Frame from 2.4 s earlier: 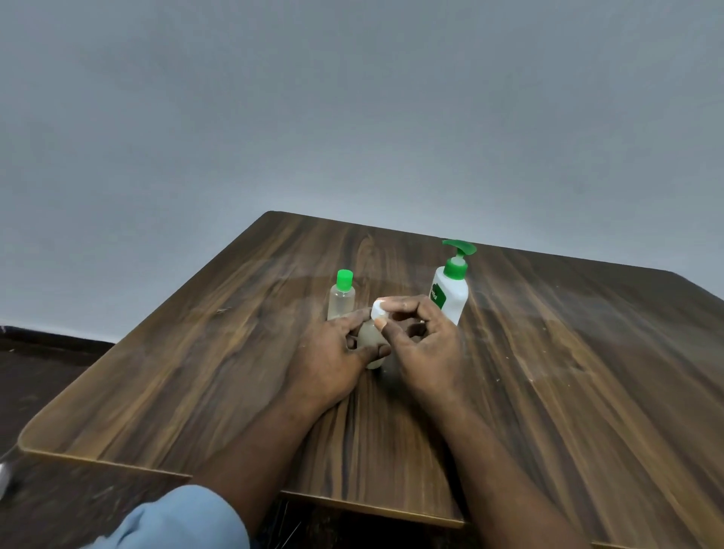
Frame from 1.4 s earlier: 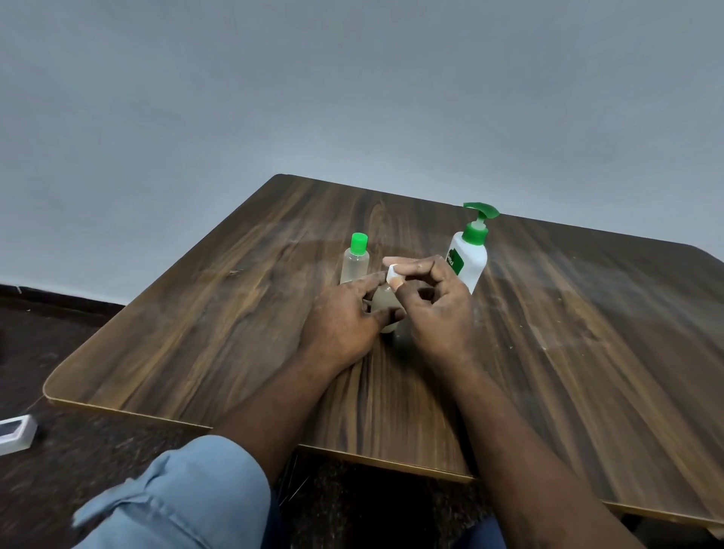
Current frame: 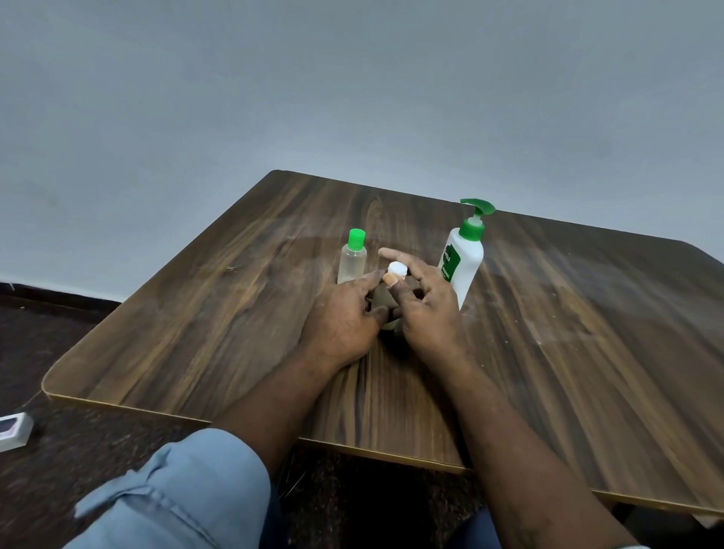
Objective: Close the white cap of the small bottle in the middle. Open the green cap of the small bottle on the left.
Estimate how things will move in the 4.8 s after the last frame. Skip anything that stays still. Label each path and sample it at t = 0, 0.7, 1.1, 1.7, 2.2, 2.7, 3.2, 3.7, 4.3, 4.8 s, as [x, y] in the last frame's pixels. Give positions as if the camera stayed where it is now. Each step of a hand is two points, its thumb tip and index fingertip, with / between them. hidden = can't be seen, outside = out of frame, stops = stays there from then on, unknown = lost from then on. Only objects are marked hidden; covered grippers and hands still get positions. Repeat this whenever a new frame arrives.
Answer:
small oval bottle with white cap: [389, 298] [326, 277] [310, 257] stops
small clear plastic bottle: [352, 264] [352, 264] [351, 265] [380, 275] stops
small green bottle cap: [356, 239] [356, 239] [355, 237] [388, 249] [387, 248] [386, 246] [391, 249] stops
left hand: [385, 304]/[388, 263] [338, 284]/[321, 248] [318, 265]/[305, 230] [379, 295]/[374, 251] [383, 287]/[378, 279] [382, 289]/[376, 283] [381, 294]/[371, 283] [394, 293]/[391, 280] [390, 294]/[380, 281] [391, 295]/[383, 281]
right hand: [390, 274]/[385, 246] [380, 277]/[386, 264] [337, 265]/[354, 244] [369, 282]/[380, 263] [367, 254]/[393, 254] [375, 251]/[390, 256] [372, 249]/[392, 256] [381, 258]/[382, 248] [375, 252]/[392, 242] [380, 253]/[391, 248]

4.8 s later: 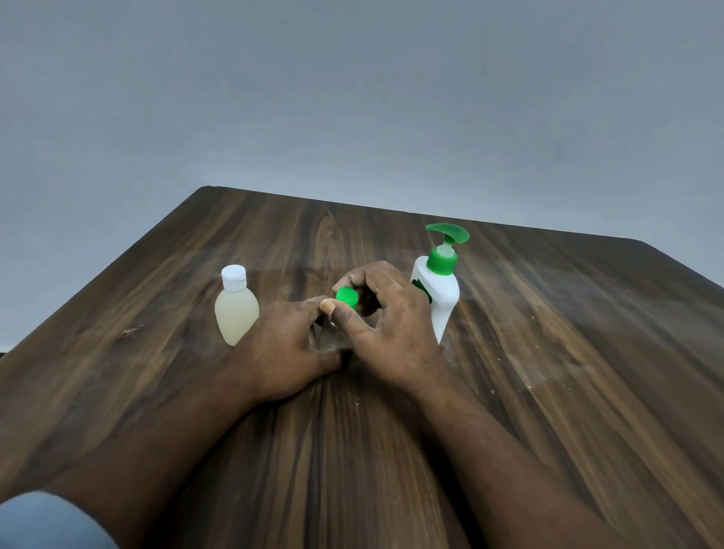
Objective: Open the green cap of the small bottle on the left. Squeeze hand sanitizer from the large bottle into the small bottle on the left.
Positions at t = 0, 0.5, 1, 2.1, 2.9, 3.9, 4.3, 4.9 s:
small clear plastic bottle: [331, 335] [329, 335] [332, 335] [339, 326] [348, 330] [345, 332] [348, 333] [391, 252]
small green bottle cap: [346, 297] [346, 299] [346, 298] [371, 265] [484, 286] [450, 334] stops
left hand: [348, 350]/[335, 337] [346, 352]/[332, 337] [346, 347]/[338, 334] [360, 347]/[346, 304] [376, 349]/[359, 306] [371, 351]/[354, 310] [375, 353]/[365, 299] [420, 272]/[399, 231]
right hand: [330, 300]/[344, 292] [331, 310]/[337, 275] [320, 305]/[341, 280] [358, 273]/[377, 264] [483, 284]/[494, 285] [486, 263]/[486, 268] [455, 127]/[426, 177] [414, 208]/[402, 217]

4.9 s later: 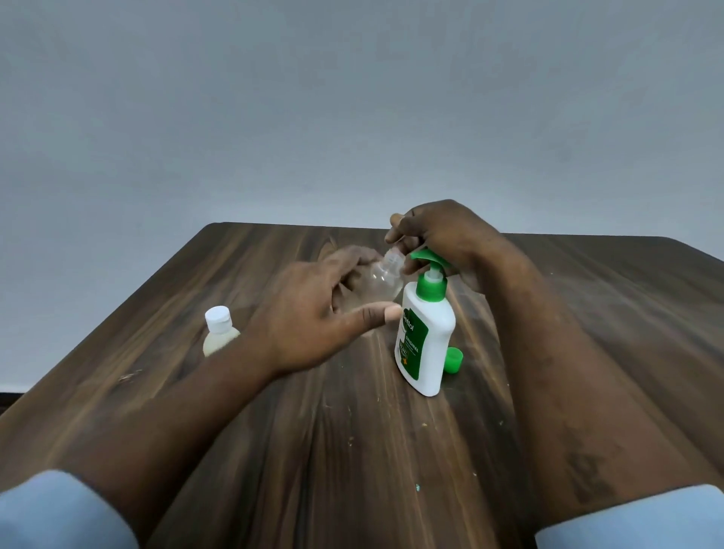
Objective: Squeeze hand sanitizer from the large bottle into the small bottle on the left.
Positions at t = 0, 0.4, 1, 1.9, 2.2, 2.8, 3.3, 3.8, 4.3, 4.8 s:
small clear plastic bottle: [371, 284] [383, 307] [374, 294] [369, 285] [369, 290] stops
left hand: [399, 305]/[382, 260] [392, 323]/[383, 278] [391, 305]/[383, 256] [337, 264]/[367, 280] [339, 274]/[377, 289] stops
right hand: [400, 233]/[389, 243] [395, 227]/[391, 246] [387, 223]/[388, 246] [382, 237]/[384, 266] [380, 230]/[385, 259] [382, 229]/[388, 259] [379, 232]/[388, 265] [378, 240]/[386, 269] [382, 236]/[388, 267] [379, 231]/[392, 263]

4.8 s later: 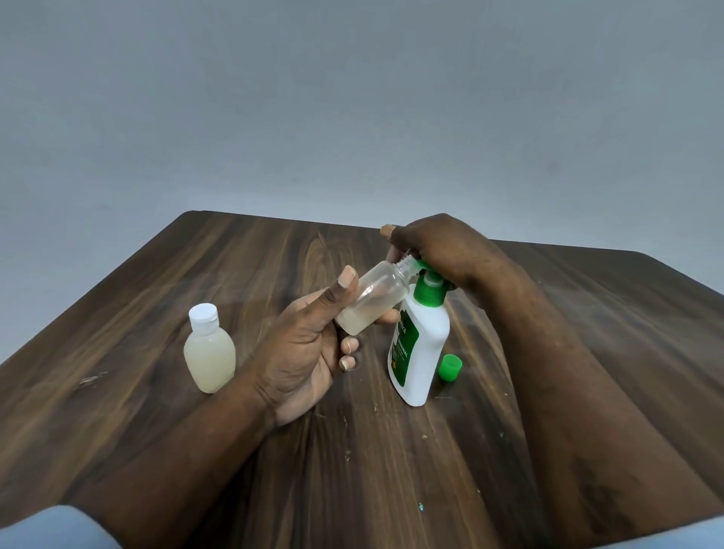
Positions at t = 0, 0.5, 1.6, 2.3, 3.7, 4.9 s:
left hand: [346, 276]/[386, 292] [345, 273]/[384, 289] [331, 265]/[385, 292] [337, 268]/[387, 294] stops

